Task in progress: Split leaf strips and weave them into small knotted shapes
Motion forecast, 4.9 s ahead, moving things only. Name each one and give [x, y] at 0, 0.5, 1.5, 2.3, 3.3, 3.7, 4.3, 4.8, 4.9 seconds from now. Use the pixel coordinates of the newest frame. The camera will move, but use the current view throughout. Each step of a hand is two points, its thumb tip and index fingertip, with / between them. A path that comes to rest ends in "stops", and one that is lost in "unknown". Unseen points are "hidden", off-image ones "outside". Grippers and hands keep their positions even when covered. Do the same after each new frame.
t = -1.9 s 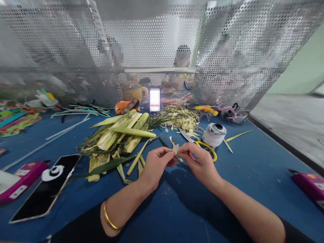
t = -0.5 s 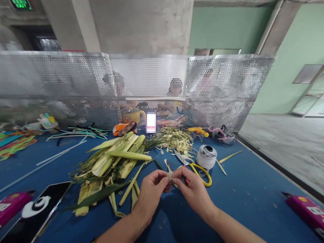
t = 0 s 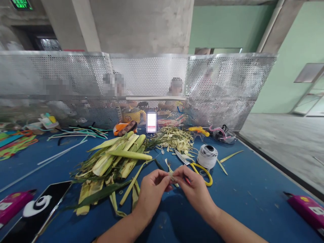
red and yellow handled scissors: [190, 163] [190, 163] [190, 163] [190, 163] [190, 163] [190, 163] [189, 164] [217, 191] [218, 190]
right hand: [173, 176]/[173, 180] [175, 177]/[171, 183] [174, 175]/[174, 181] [174, 176]/[172, 182] [172, 179]/[171, 182] [170, 177]/[171, 182] [201, 180]/[196, 171] [247, 218]/[231, 201] [240, 206]/[230, 198]

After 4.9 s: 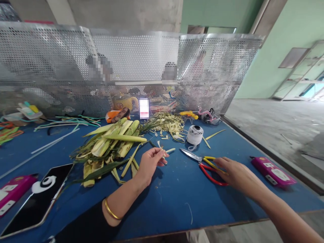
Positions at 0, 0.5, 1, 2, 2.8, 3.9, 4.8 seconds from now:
small folded leaf piece: [164, 153] [164, 154] [164, 154] [165, 155] [167, 156] [180, 163] [173, 161]
left hand: [167, 150]/[166, 155] [167, 151]/[166, 156] [167, 152]/[167, 156] [169, 154]/[168, 158] [170, 154]/[168, 158] [183, 160]/[183, 163] [172, 159]/[174, 162]
right hand: [217, 168]/[211, 164] [188, 145]/[188, 147] [183, 141]/[183, 143] [192, 137]/[191, 139] [192, 140]/[190, 137] [184, 173]/[182, 175] [208, 168]/[201, 159]

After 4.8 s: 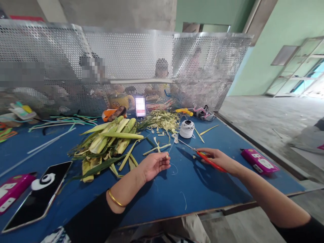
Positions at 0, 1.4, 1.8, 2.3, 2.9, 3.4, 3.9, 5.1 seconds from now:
small folded leaf piece: [168, 155] [170, 157] [169, 160] stops
red and yellow handled scissors: [196, 151] [192, 157] stops
white thread spool: [187, 129] [187, 129] [190, 127] [191, 133] [194, 138] [191, 140] [201, 133] [200, 131]
left hand: [167, 154]/[168, 156] [172, 157]/[171, 159] stops
right hand: [200, 160]/[194, 153] [193, 147]/[195, 149] [177, 129]/[178, 132] [192, 138]/[191, 143] [213, 146]/[213, 153] [191, 126]/[191, 129] [199, 122]/[197, 125] [229, 82]/[223, 85]

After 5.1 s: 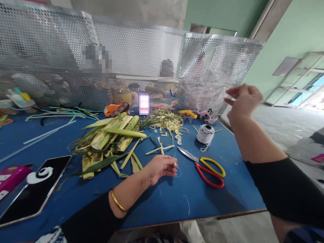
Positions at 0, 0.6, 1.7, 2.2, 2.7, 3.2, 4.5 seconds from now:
small folded leaf piece: [176, 163] [176, 164] [172, 152] [171, 151] [176, 145] [171, 147] hidden
left hand: [177, 161]/[176, 163] [177, 161]/[177, 163] [172, 150]/[172, 153] [171, 149]/[172, 156] [161, 143]/[157, 148] [161, 143]/[162, 143] [170, 149]/[170, 153]
right hand: [242, 87]/[236, 90] [201, 112]/[197, 116] [173, 148]/[171, 155] [175, 150]/[172, 154] [178, 145]/[176, 149] [176, 147]/[175, 152] [171, 148]/[166, 152]

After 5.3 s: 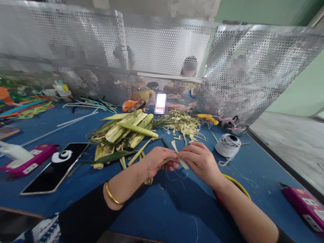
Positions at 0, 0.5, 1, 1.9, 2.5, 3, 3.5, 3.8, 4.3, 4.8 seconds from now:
cross-shaped knotted leaf strips: [178, 156] [178, 155] [179, 160] [180, 156] [179, 155] [177, 156] [177, 157] [174, 151] [168, 143] [170, 144]
red and yellow handled scissors: [224, 180] [224, 180] [224, 180] [224, 180] [224, 180] [224, 180] [224, 180] [224, 180] [224, 180] [214, 176]
left hand: [180, 157]/[181, 159] [181, 157]/[181, 159] [181, 165]/[181, 169] [185, 156]/[181, 157] [183, 156]/[180, 155] [184, 155]/[179, 157] [185, 156]/[179, 161] [178, 149]/[176, 152] [169, 141]/[171, 145] [172, 142]/[173, 143]
right hand: [184, 155]/[175, 156] [184, 159]/[177, 163] [180, 159]/[182, 160] [183, 152]/[186, 146] [182, 152]/[182, 148] [184, 155]/[179, 159] [186, 156]/[179, 157] [190, 146]/[187, 141] [191, 165]/[190, 167] [232, 194]/[220, 174]

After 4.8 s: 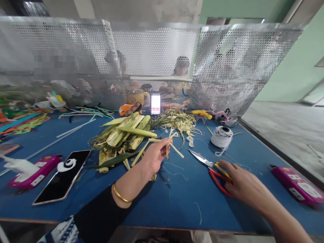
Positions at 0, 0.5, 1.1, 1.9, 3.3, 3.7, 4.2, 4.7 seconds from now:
cross-shaped knotted leaf strips: [169, 142] [171, 144] [172, 150] [171, 145] [169, 144] [176, 151] [178, 153] [178, 153]
red and yellow handled scissors: [212, 165] [202, 159] [194, 159] [209, 158] [208, 160] stops
left hand: [170, 140]/[171, 140] [171, 143]/[172, 143] [173, 146]/[174, 146] [171, 145]/[173, 145] [172, 143]/[172, 145] [176, 150]/[177, 151] [180, 153]/[182, 153] [181, 153]/[180, 154]
right hand: [229, 180]/[217, 164] [203, 172]/[201, 154] [197, 169]/[196, 153] [209, 164]/[208, 153] [177, 148]/[180, 149] [183, 143]/[181, 143] [182, 144]/[180, 143] [186, 137]/[185, 137]

